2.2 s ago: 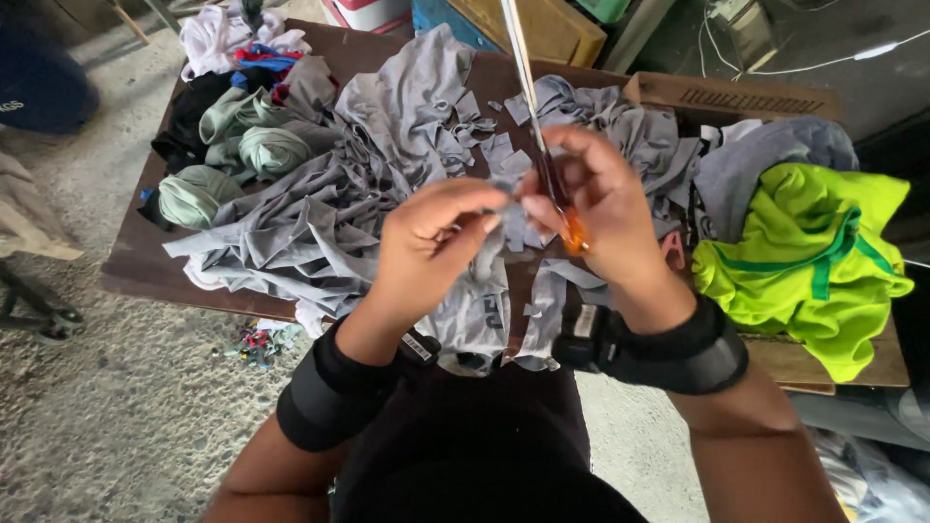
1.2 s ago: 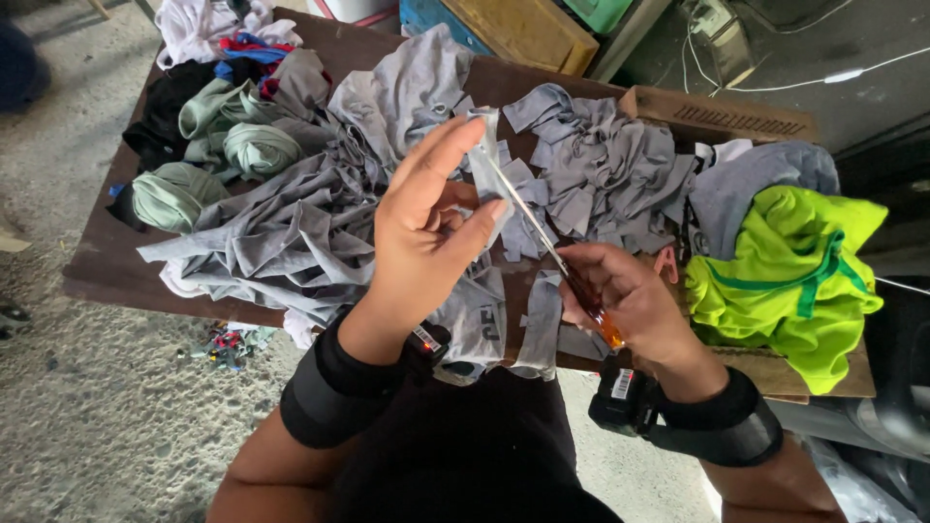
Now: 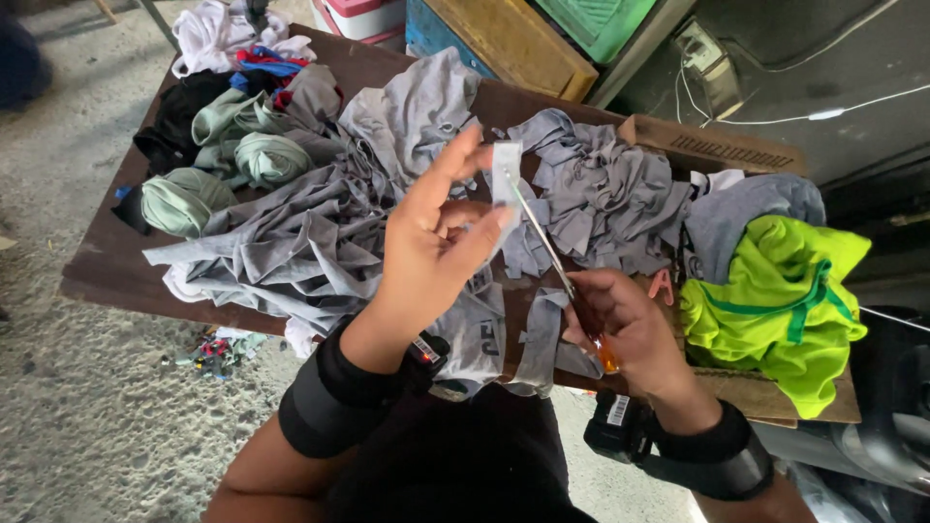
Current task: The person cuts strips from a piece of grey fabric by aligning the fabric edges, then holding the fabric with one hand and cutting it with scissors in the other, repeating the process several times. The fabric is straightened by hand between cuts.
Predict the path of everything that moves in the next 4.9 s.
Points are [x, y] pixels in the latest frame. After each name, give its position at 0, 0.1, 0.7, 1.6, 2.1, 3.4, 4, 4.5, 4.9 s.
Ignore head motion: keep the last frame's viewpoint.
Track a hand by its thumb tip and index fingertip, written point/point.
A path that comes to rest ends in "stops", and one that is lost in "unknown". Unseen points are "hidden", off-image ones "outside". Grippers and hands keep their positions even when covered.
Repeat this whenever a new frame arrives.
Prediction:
orange-handled scissors: [564, 279] [562, 277] [553, 271] [537, 259] [544, 257] [531, 260] [531, 268] [540, 271] [536, 256]
grey fabric strip: [506, 182] [504, 183] [498, 173] [488, 170] [498, 177] [487, 183] [495, 180] [499, 201] [501, 206]
left hand: [504, 218]/[476, 135] [496, 209]/[489, 180] [500, 195]/[499, 194] [487, 185]/[479, 193] [498, 190]/[495, 197] [482, 181]/[473, 186] [486, 172]/[485, 106] [494, 185]/[512, 138] [497, 194]/[522, 162]
right hand: [566, 332]/[565, 283] [564, 333]/[567, 279] [548, 323]/[560, 261] [540, 319]/[548, 256] [549, 317]/[556, 260] [536, 320]/[547, 261] [542, 326]/[548, 271] [553, 351]/[547, 278] [558, 337]/[546, 274]

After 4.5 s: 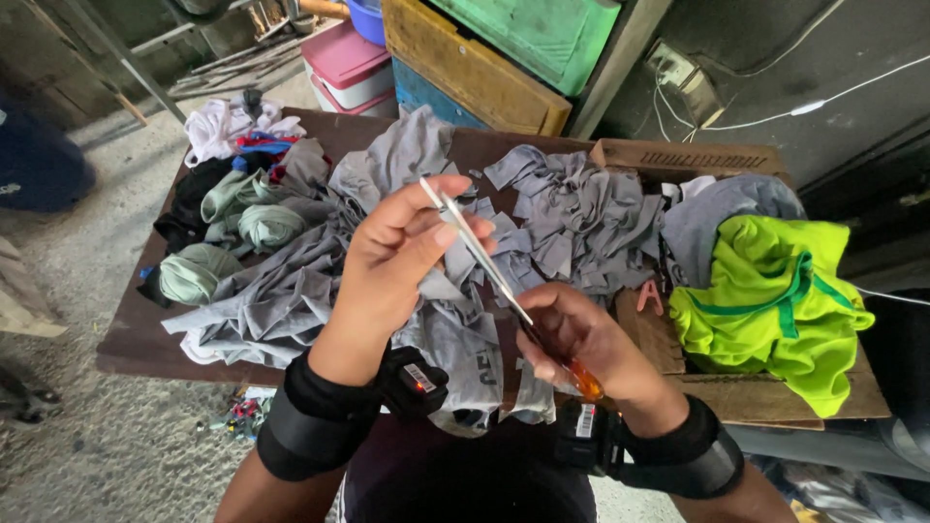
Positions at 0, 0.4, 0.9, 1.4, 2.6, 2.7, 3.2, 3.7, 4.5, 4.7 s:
orange-handled scissors: [511, 301] [503, 289] [493, 283] [503, 263] [498, 282] [498, 283] [496, 300] [489, 307] [488, 216] [481, 253]
grey fabric strip: [456, 244] [462, 247] [455, 240] [432, 221] [437, 236] [437, 236] [426, 246] [420, 245] [432, 251] [438, 253]
left hand: [448, 230]/[461, 186] [455, 237]/[476, 205] [443, 239]/[453, 222] [434, 228]/[441, 221] [430, 227]/[428, 216] [430, 231]/[427, 215] [424, 238]/[415, 208] [423, 250]/[441, 237] [427, 237]/[427, 205] [431, 244]/[434, 220]
right hand: [533, 376]/[520, 307] [533, 363]/[517, 303] [530, 348]/[501, 308] [518, 331]/[517, 271] [512, 344]/[516, 281] [513, 347]/[513, 285] [510, 358]/[507, 299] [535, 376]/[508, 312] [506, 250]/[509, 212] [506, 284]/[504, 247]

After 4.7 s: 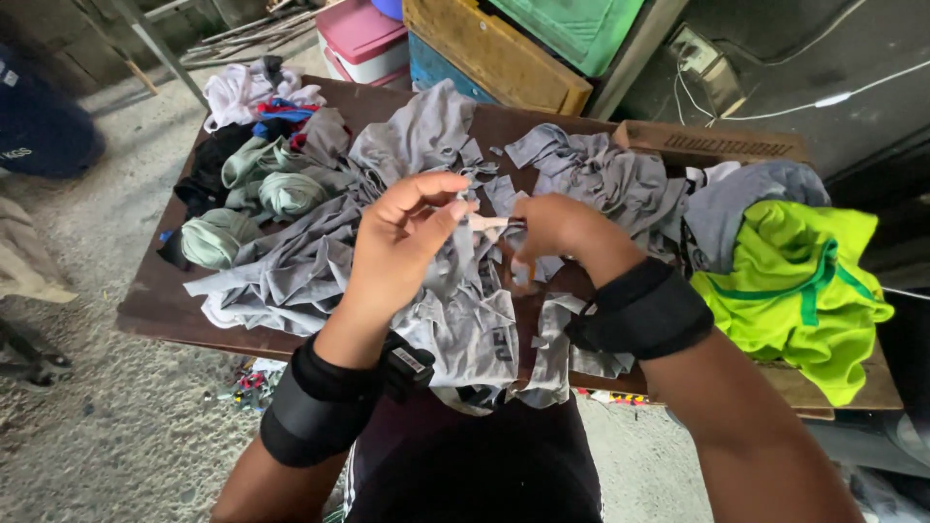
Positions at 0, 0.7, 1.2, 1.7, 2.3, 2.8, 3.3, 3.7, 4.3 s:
orange-handled scissors: [503, 225] [524, 277] stops
grey fabric strip: [464, 221] [506, 170] [477, 216] [557, 208] [539, 221] [526, 216] [538, 222] [552, 216] [552, 212]
left hand: [457, 211]/[461, 187] [509, 173]/[506, 144] [451, 119]/[451, 113] [519, 241]/[526, 212] [524, 235]/[528, 219] [525, 216]/[504, 164] [524, 223]/[528, 210] [539, 218]/[539, 207] [529, 236]/[535, 224]
right hand: [523, 260]/[523, 223] [502, 214]/[481, 189] [511, 247]/[482, 253] [561, 223]/[545, 241] [518, 241]/[520, 256] [540, 215]/[542, 209] [560, 216]/[561, 203] [576, 199]/[587, 193] [555, 182]/[557, 188]

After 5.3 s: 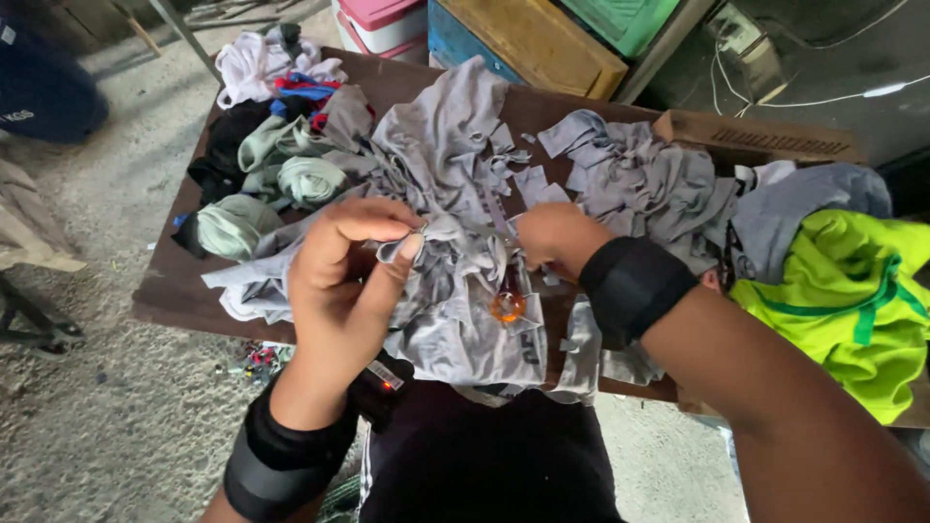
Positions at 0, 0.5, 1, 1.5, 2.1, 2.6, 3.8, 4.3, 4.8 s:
orange-handled scissors: [511, 283] [525, 231] [514, 198] [587, 215] [610, 219] [631, 245] [505, 268] [506, 232] [584, 182]
grey fabric strip: [429, 237] [451, 254] [476, 205] [545, 299] [541, 293] [532, 305] [526, 346] [459, 291] [454, 296]
left hand: [416, 247]/[400, 236] [426, 258]/[434, 241] [470, 253]/[472, 244] [529, 307]/[541, 294] [539, 307]/[538, 296] [528, 316]/[525, 297] [558, 473]/[607, 495] [442, 313]/[468, 262] [407, 287]/[433, 246]
right hand: [533, 263]/[536, 247] [558, 192]/[556, 172] [530, 210]/[523, 185] [581, 133]/[569, 124] [643, 234]/[577, 130] [844, 116]/[620, 124] [505, 279]/[515, 256] [586, 141]/[532, 165] [624, 89]/[621, 97]

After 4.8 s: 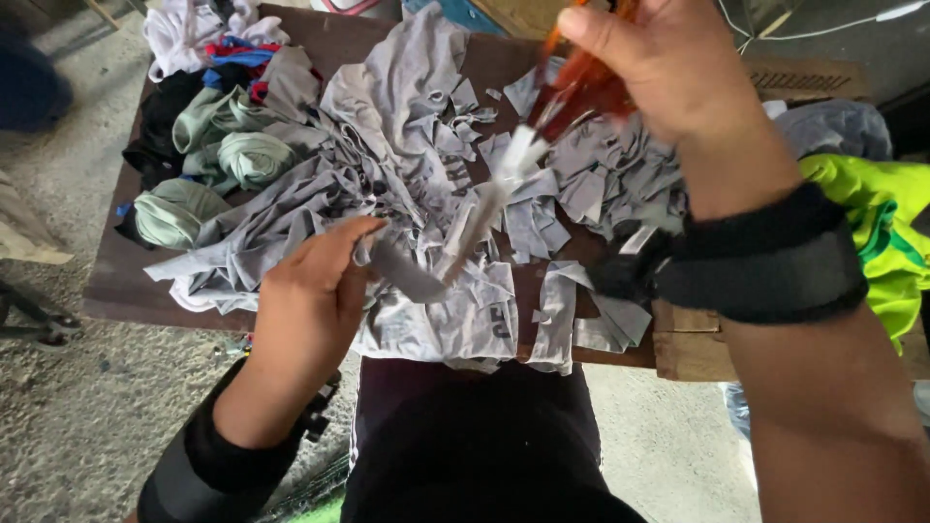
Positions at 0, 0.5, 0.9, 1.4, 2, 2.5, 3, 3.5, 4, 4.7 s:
orange-handled scissors: [535, 134] [527, 212] [554, 267] stops
grey fabric strip: [407, 270] [446, 250] [475, 235] [510, 223] [500, 180] [497, 190] [490, 178] [504, 207] [536, 169] [549, 186]
left hand: [357, 264]/[377, 218] [442, 258]/[460, 223] [465, 237]/[457, 225] [485, 239]/[461, 231] [469, 197]/[459, 190] [492, 190]/[461, 194] [490, 154]/[466, 151] [501, 215]/[490, 200] [532, 185]/[545, 166] [538, 215]/[541, 176]
right hand: [574, 19]/[574, 30] [521, 145]/[531, 130] [497, 237]/[478, 211] [517, 178]/[519, 196] [515, 191]/[517, 161] [494, 216]/[507, 182] [501, 217]/[516, 201] [523, 206]/[521, 203] [535, 191]/[531, 169] [550, 202]/[553, 184]

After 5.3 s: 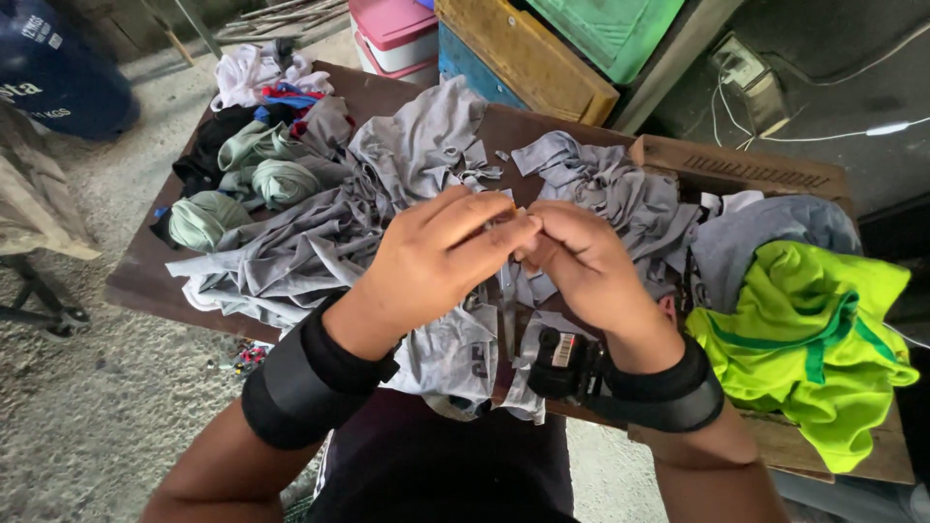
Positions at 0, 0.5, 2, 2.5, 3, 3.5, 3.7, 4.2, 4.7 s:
grey fabric strip: [523, 232] [519, 216] [503, 227] [502, 242] [499, 248] [495, 256] [496, 255] [489, 268] [481, 276]
left hand: [506, 244]/[524, 217] [515, 224]/[515, 202] [489, 216]/[488, 200] [469, 233]/[465, 223] [482, 258]/[441, 246] [431, 277]/[368, 276] [446, 274]/[418, 261] [485, 273]/[474, 258] [473, 288]/[448, 279]
right hand: [521, 238]/[522, 246] [524, 219]/[538, 208] [528, 222]/[525, 228] [541, 263]/[549, 254] [516, 247]/[533, 232] [569, 253]/[578, 244] [547, 253]/[543, 234] [497, 285]/[509, 269] [486, 303]/[487, 287]

